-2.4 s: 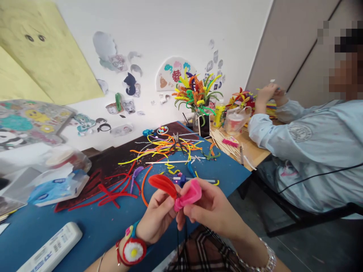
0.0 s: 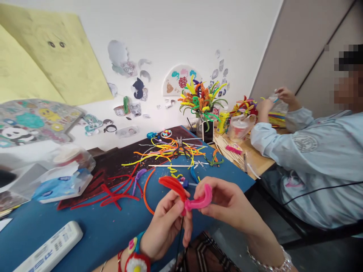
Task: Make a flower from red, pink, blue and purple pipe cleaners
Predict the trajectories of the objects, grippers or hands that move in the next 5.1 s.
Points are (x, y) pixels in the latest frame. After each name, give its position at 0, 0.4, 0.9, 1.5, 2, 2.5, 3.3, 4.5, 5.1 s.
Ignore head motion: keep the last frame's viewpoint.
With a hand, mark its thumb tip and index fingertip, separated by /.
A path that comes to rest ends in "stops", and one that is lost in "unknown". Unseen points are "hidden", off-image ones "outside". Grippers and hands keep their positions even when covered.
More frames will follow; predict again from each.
red and hot pink pipe cleaner flower: (186, 200) (185, 203) (192, 208) (190, 215) (187, 209) (185, 204) (193, 217) (185, 269) (169, 253)
left hand: (182, 199)/(190, 198) (182, 202)/(188, 202) (189, 203)/(189, 208) (186, 206)/(189, 213) (179, 210)/(187, 214) (180, 204)/(184, 209) (196, 220)/(199, 221) unknown
right hand: (200, 212)/(200, 201) (197, 192)/(203, 198) (199, 217)/(190, 221) (202, 223)/(191, 223) (188, 218)/(190, 210) (187, 210)/(183, 205) (198, 226)/(197, 218) (173, 254)/(184, 249) (168, 229)/(177, 244)

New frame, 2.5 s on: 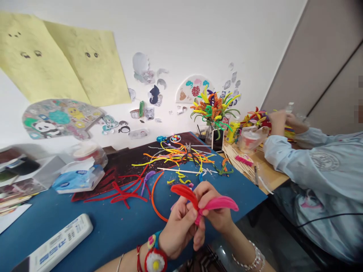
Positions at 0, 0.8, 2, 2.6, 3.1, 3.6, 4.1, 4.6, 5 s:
red and hot pink pipe cleaner flower: (200, 208) (208, 222) (203, 271) (182, 256) (171, 248) (165, 255) (164, 271) outside outside
blue hot glue gun: (183, 186) (183, 186) (183, 186) (183, 186) (185, 194) (185, 199) (181, 225) (176, 229) (178, 229)
left hand: (194, 207)/(198, 213) (212, 225)/(212, 228) unknown
right hand: (203, 213)/(198, 209) (216, 230)/(211, 224) (192, 254)/(200, 253) (180, 232)/(188, 249) (186, 201)/(191, 209) (191, 198)/(186, 219) (190, 214)/(188, 238) (185, 219)/(188, 242) (186, 218)/(190, 238)

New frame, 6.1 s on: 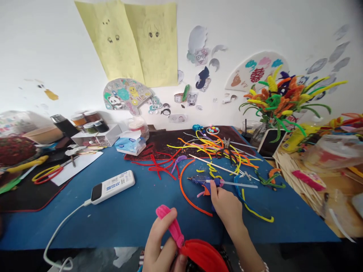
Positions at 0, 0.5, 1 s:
red and hot pink pipe cleaner flower: (182, 246) (192, 237) (203, 244)
left hand: (177, 246)/(183, 245) (182, 238)/(190, 237) (191, 245)/(199, 243)
right hand: (212, 183)/(213, 199) (211, 232)/(209, 216) (216, 251)/(213, 248)

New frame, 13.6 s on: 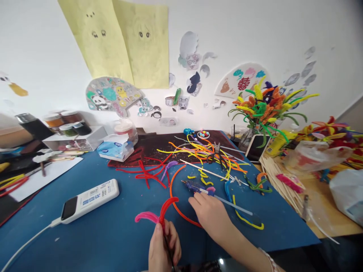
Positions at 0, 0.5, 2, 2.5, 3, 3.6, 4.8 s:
red and hot pink pipe cleaner flower: (160, 218) (165, 221) (177, 242) (186, 259) outside outside (207, 264)
light pink pipe cleaner petal: (194, 190) (194, 180) (230, 251) outside outside (226, 265) outside
left hand: (160, 219)/(168, 235) (167, 224)/(174, 239) (193, 263)/(186, 269) unknown
right hand: (197, 200)/(193, 207) (206, 172)/(202, 173) (213, 254)/(213, 249) outside/(206, 269) outside outside outside/(217, 270)

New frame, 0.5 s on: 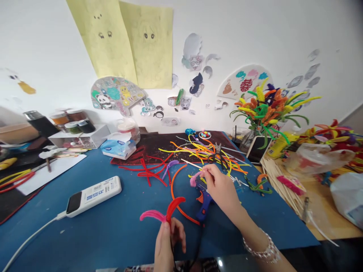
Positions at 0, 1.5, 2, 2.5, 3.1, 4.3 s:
red and hot pink pipe cleaner flower: (166, 217) (178, 236) (187, 252) (198, 271) outside (206, 259)
light pink pipe cleaner petal: (196, 178) (229, 244) (229, 267) outside (225, 258) outside
left hand: (168, 220)/(175, 235) (193, 255)/(186, 262) unknown
right hand: (207, 171)/(203, 172) (213, 249)/(213, 244) outside/(206, 261) outside (211, 270)/outside (216, 270)/(216, 265)

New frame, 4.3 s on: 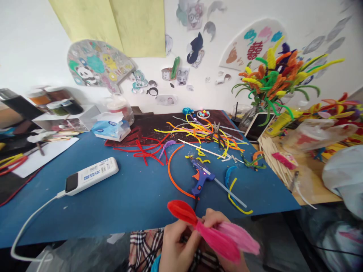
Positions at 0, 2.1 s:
red and hot pink pipe cleaner flower: (199, 225) (195, 243)
light pink pipe cleaner petal: (238, 236) (226, 267)
right hand: (207, 234)/(208, 229) (209, 241)/(203, 242)

